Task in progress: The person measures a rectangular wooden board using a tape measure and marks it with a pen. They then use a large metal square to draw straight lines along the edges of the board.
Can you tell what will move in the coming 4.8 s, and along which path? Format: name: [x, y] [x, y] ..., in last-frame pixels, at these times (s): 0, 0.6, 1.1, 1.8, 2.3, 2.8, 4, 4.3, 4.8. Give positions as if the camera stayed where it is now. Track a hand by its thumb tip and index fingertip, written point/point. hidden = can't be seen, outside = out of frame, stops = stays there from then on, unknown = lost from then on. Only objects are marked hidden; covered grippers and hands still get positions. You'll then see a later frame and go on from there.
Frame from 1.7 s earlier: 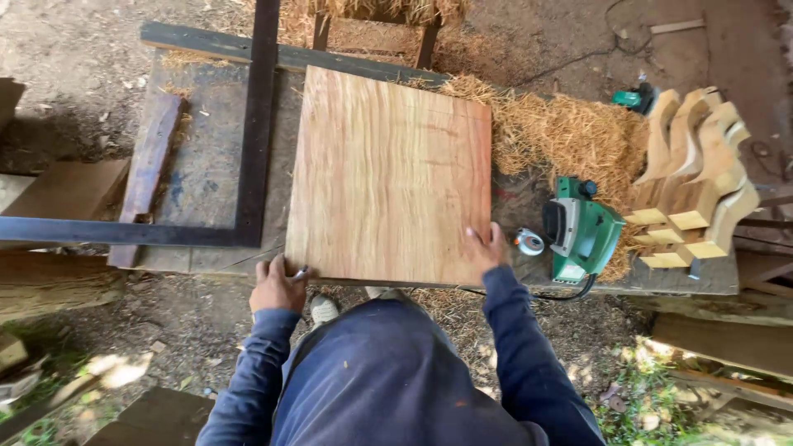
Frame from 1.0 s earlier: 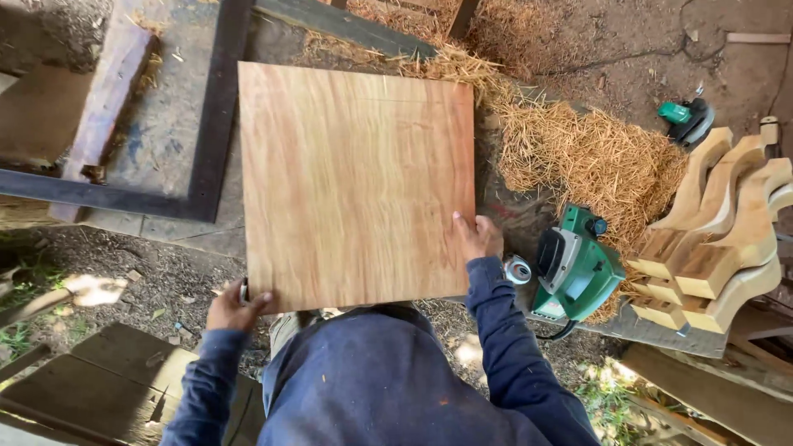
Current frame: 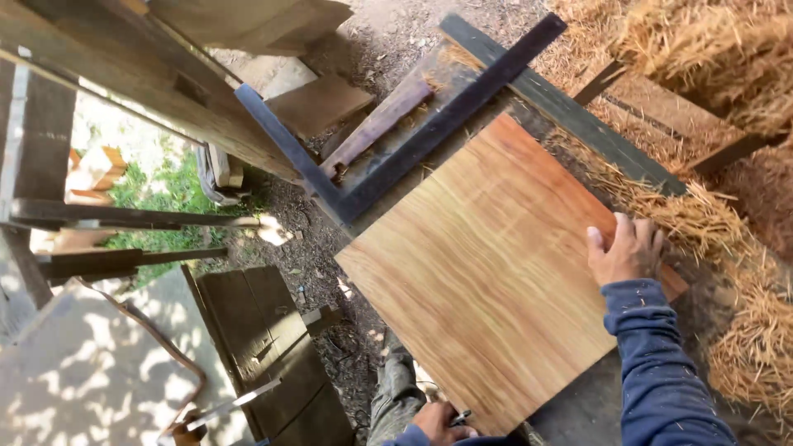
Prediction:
light wooden board: [502, 266] [518, 259] [509, 257] [524, 280] stops
large dark metal L-square: [428, 139] [455, 150] [424, 153] [400, 177] [457, 244] [456, 259] [450, 280] stops
small dark pen: [460, 418] [409, 315] [360, 217] hidden hidden hidden hidden hidden hidden
left hand: [470, 429]/[461, 408] [380, 243]/[363, 216] [359, 225]/[355, 200] [307, 249]/[311, 244] [376, 321]/[383, 318] [382, 323]/[386, 328] [384, 340]/[390, 340] [384, 340]/[390, 341] [389, 343]/[396, 344]
right hand: [587, 233]/[616, 217] [487, 323]/[526, 297] [462, 329]/[505, 297] [391, 381]/[401, 352] [432, 408]/[462, 378] [433, 256]/[480, 217] [430, 270]/[471, 230] stops

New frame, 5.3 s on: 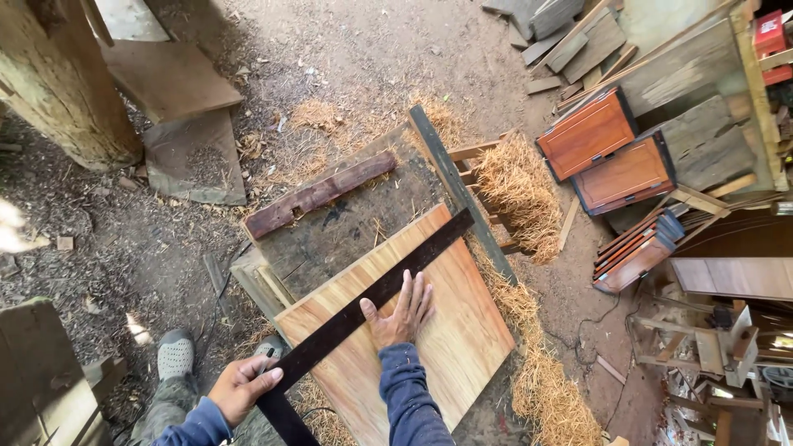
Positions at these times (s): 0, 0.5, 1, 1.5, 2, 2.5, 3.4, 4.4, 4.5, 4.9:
large dark metal L-square: [356, 313] [358, 313] [385, 288] [383, 289] [379, 288] [386, 284] [402, 273] [505, 434] outside [489, 417]
small dark pen: hidden [243, 332] [296, 322] [344, 312] [290, 353] [348, 308] hidden hidden [286, 420] [283, 433]
left hand: [279, 375]/[286, 373] [264, 339]/[262, 344] [374, 299]/[385, 281] [354, 314]/[358, 304] [300, 359]/[306, 344] [348, 320]/[359, 303] [301, 340]/[291, 329] outside/[315, 441] [299, 435]/[295, 431] [297, 443]/outside
right hand: [361, 301]/[411, 271] [363, 300]/[414, 272] [365, 296]/[419, 267] [364, 294]/[417, 264] [363, 293]/[415, 264] [367, 289]/[420, 261] [377, 285]/[427, 258] outside outside outside

